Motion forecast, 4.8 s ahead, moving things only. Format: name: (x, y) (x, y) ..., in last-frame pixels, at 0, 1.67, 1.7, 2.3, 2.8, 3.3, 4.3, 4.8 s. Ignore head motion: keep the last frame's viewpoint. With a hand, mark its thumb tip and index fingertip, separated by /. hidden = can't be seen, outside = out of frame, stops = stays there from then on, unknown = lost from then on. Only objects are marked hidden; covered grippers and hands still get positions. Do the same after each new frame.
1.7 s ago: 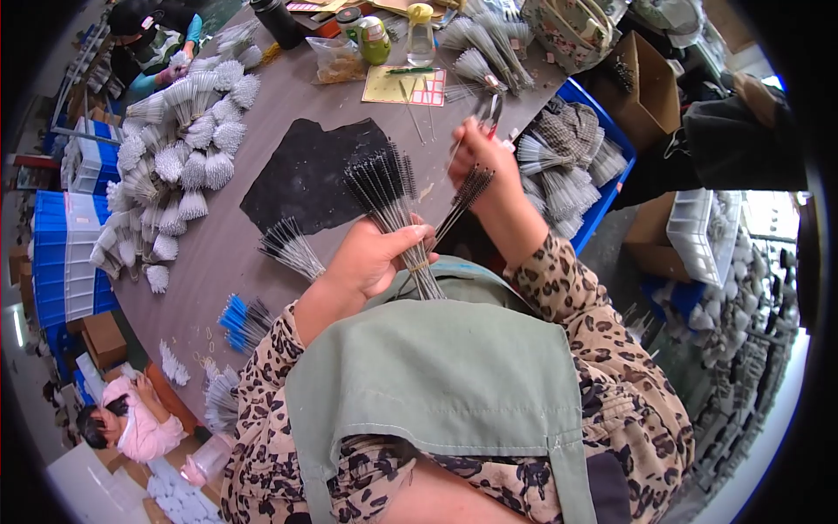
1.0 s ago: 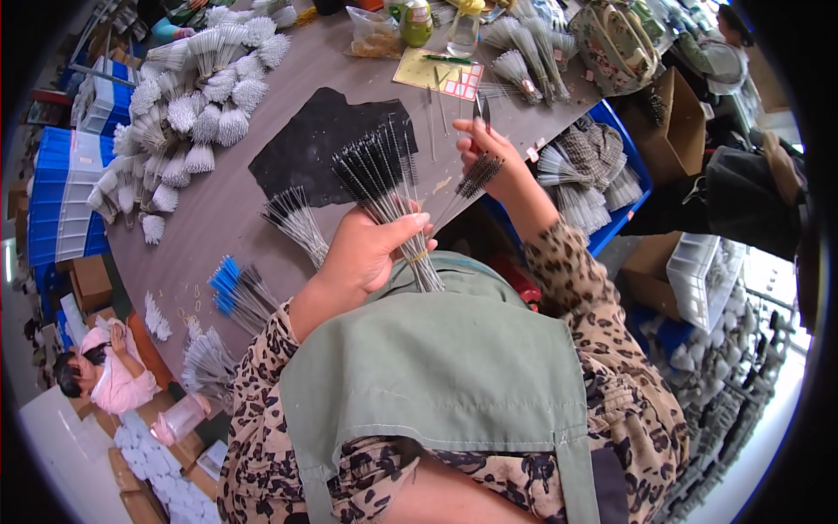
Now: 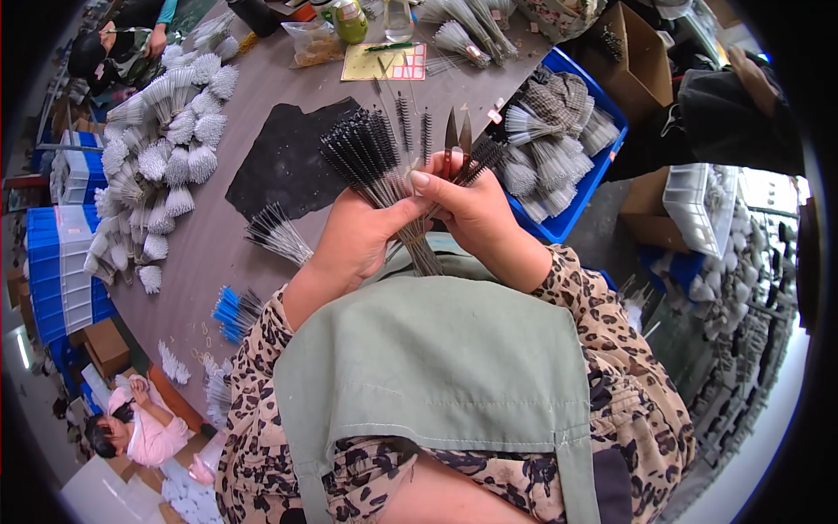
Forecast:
red-handled thread snips: (458, 147) (485, 181) (473, 178) (457, 169) (456, 167) (460, 171) (491, 152) (462, 145)
left hand: (425, 197)/(430, 170) (418, 201)/(414, 192) (419, 203)/(415, 193) (415, 207)/(410, 201) (414, 207)/(407, 202) (416, 209)/(411, 203) (402, 184)/(401, 175) (423, 204)/(431, 178)
right hand: (421, 177)/(423, 178) (527, 158)/(493, 188) (491, 177)/(469, 221) (465, 160)/(454, 192) (466, 159)/(458, 194) (465, 164)/(459, 196) (448, 175)/(451, 171) (425, 169)/(425, 163)

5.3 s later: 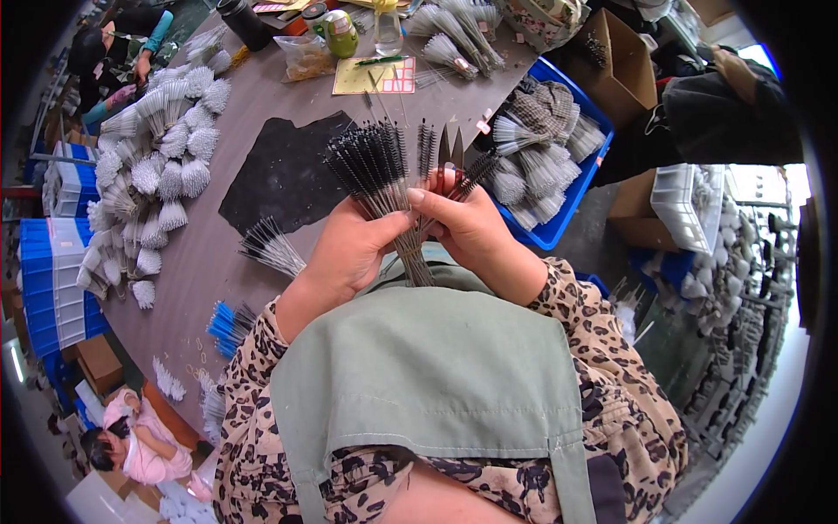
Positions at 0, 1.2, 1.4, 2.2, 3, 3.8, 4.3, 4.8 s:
bundle of black-bristled wire brushes: (389, 202) (402, 209) (405, 210) (408, 209) (414, 214) (418, 207) (423, 207) (414, 205)
red-handled thread snips: (450, 160) (460, 166) (461, 169) (472, 166) (478, 167) (468, 173) (469, 173) (459, 170)
left hand: (412, 210)/(421, 183) (418, 214)/(426, 186) (414, 219)/(418, 192) (411, 214)/(414, 201) (417, 213)/(425, 195) (415, 211)/(415, 191) (414, 209)/(415, 188) (422, 209)/(422, 180)
right hand: (417, 194)/(422, 194) (423, 196)/(423, 194) (432, 195)/(428, 197) (441, 189)/(433, 188) (429, 195)/(423, 186) (438, 186)/(431, 180) (434, 192)/(433, 181) (433, 191)/(424, 179)

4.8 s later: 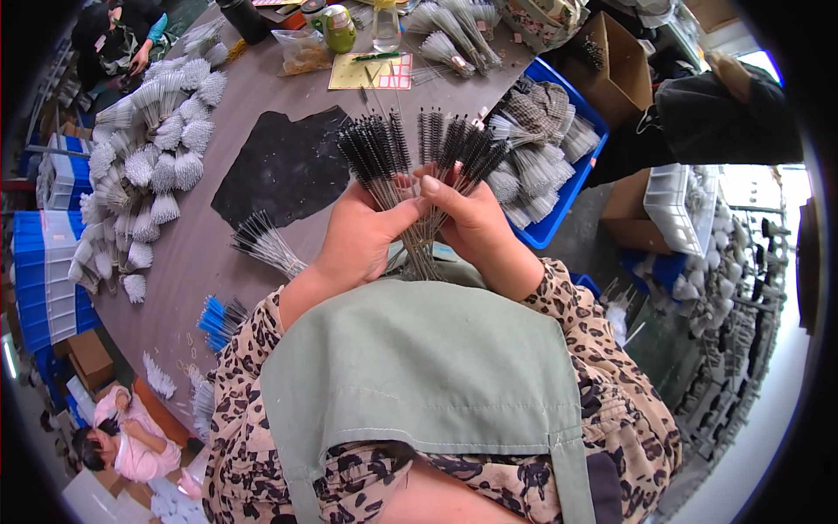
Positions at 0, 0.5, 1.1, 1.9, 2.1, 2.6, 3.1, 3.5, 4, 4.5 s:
red-handled thread snips: (458, 160) (482, 181) (436, 176) (461, 83) (459, 83) (445, 95) (467, 100) (449, 88) (456, 101) (460, 96)
left hand: (420, 197)/(420, 169) (407, 202)/(404, 187) (418, 208)/(421, 199) (421, 214)/(414, 190) (417, 214)/(415, 194) (417, 209)/(410, 187) (419, 211)/(412, 190) (411, 212)/(402, 200) (399, 202)/(401, 192) (397, 199)/(397, 185)
right hand: (432, 180)/(423, 168) (498, 178)/(451, 215) (453, 165)/(428, 217) (426, 113)/(431, 89) (428, 126)/(435, 116) (424, 133)/(425, 116) (436, 125)/(435, 111) (426, 141)/(434, 128) (440, 141)/(425, 117) (441, 139)/(439, 123)

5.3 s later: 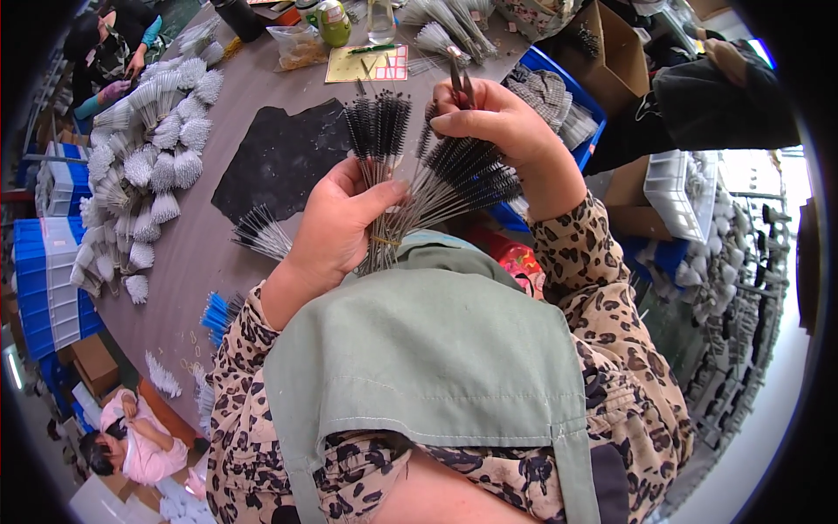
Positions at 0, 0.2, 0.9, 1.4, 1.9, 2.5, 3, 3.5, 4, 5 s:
bundle of black-bristled wire brushes: (411, 185) (416, 185) (414, 185) (420, 188) (419, 189) (420, 189) (401, 198) (410, 191) (420, 185) (385, 190)
red-handled thread snips: (463, 92) (460, 63) (465, 78) (478, 93) (482, 92) (485, 92) (469, 97) (497, 114) (446, 37) (402, 133)
left hand: (398, 179)/(398, 162) (411, 185)/(411, 167) (402, 185)/(402, 163) (413, 188)/(405, 166) (420, 197)/(406, 168) (401, 188)/(395, 171) (393, 193)/(384, 170) (383, 173)/(395, 170) (400, 182)/(415, 171) (370, 166)/(362, 167)
right hand: (441, 123)/(446, 124) (428, 79)/(434, 92) (433, 118)/(438, 109) (451, 119)/(457, 114) (449, 138)/(456, 109) (452, 135)/(439, 91) (453, 147)/(445, 114) (465, 148)/(477, 139) (410, 68)/(393, 67) (410, 139)/(407, 178)

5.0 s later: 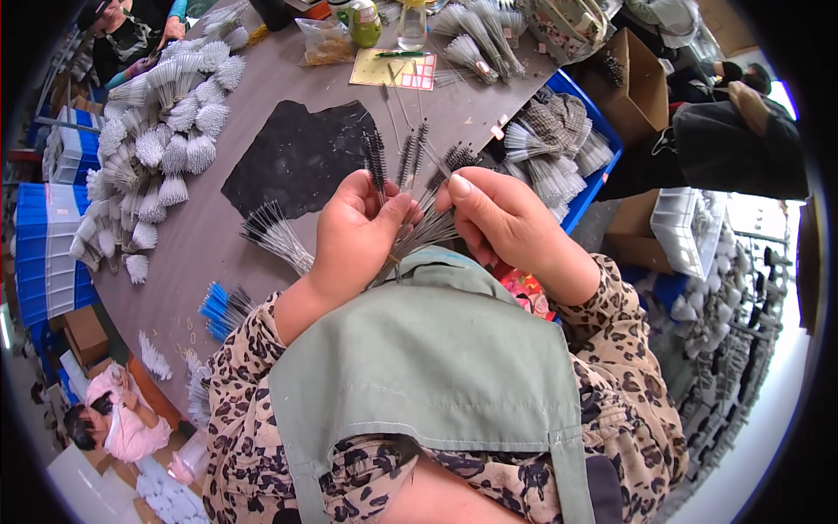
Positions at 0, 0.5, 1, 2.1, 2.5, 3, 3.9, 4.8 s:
bundle of black-bristled wire brushes: (419, 220) (418, 224) (420, 216) (428, 214) (457, 232) (452, 238) (420, 233) (400, 235)
red-handled thread snips: (446, 172) (452, 169) (455, 166) (463, 159) (489, 100) (478, 113) (423, 111) (390, 117)
left hand: (406, 195)/(398, 195) (410, 203)/(401, 200) (413, 204)/(403, 201) (416, 201)/(409, 197) (440, 210)/(438, 208) (431, 201)/(452, 199) (395, 198)/(418, 188) (365, 200)/(387, 194)

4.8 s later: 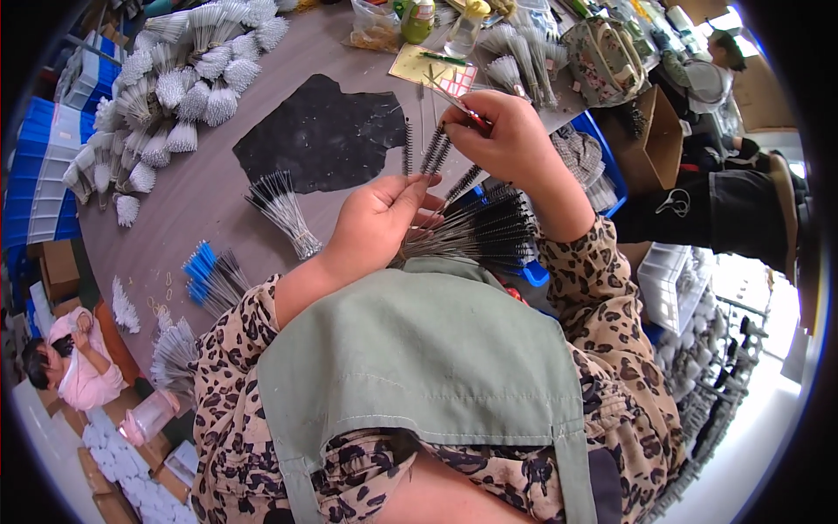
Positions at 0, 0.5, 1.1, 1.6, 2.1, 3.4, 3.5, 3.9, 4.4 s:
bundle of black-bristled wire brushes: (448, 225) (447, 233) (451, 249) (455, 254) (451, 254) (402, 249) stops
red-handled thread snips: (466, 111) (486, 94) (479, 122) (483, 120) (501, 111) (494, 151) (497, 151) (499, 132) (496, 141)
left hand: (424, 183)/(441, 183) (418, 194)/(433, 196) (428, 210)/(441, 206) (433, 213)/(444, 210) (429, 211)/(440, 206) (394, 203)/(404, 197) (395, 202)/(405, 196) (391, 197)/(400, 198) (407, 190)/(412, 189)
right hand: (449, 131)/(453, 122) (448, 119)/(453, 117) (464, 149)/(460, 139) (466, 162)/(464, 153) (469, 144)/(470, 141) (510, 158)/(506, 143) (511, 156)/(510, 144) (512, 139)/(509, 124) (503, 155)/(508, 140)

